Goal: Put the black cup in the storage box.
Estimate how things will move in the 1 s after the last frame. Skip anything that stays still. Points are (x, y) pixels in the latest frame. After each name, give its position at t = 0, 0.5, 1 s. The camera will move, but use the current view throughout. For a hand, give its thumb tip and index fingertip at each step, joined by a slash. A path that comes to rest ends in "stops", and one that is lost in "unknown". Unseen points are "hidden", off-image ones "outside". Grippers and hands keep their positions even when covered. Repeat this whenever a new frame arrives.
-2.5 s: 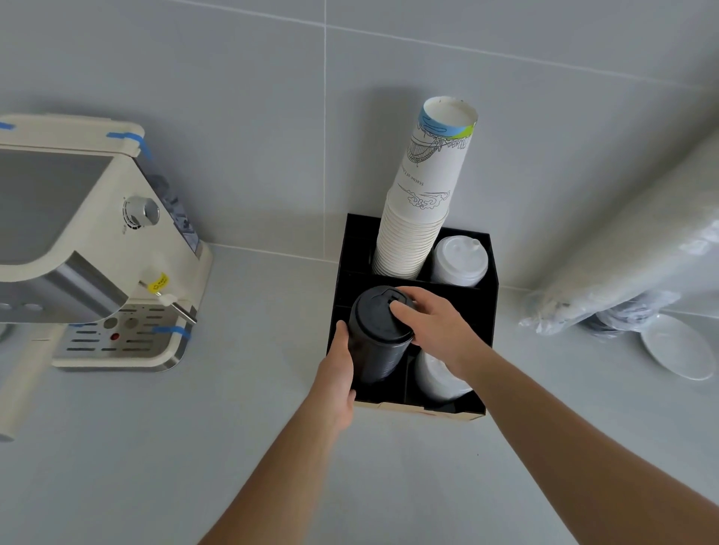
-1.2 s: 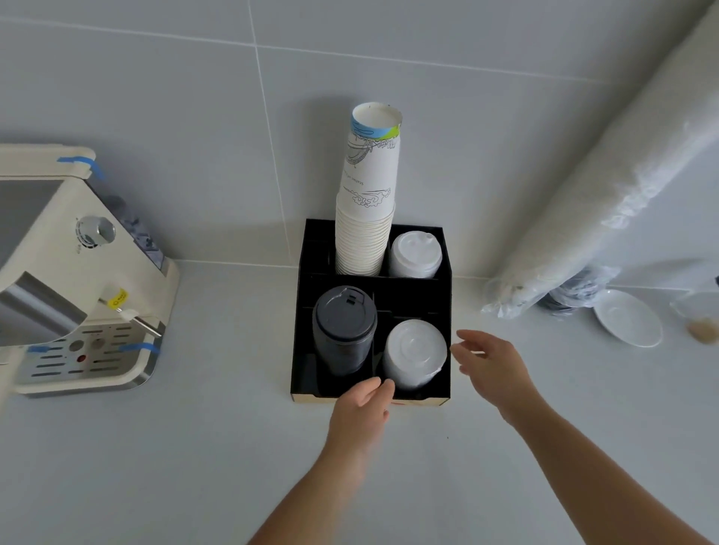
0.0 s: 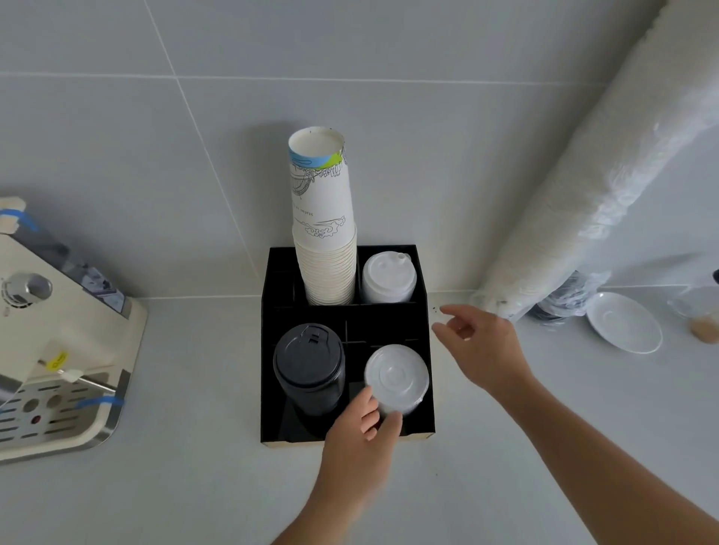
left hand: (398, 412)/(372, 380) (397, 296)/(384, 303) (387, 284)/(395, 291)
right hand: (436, 325)/(438, 310) (393, 288)/(400, 247) (388, 285)/(401, 248)

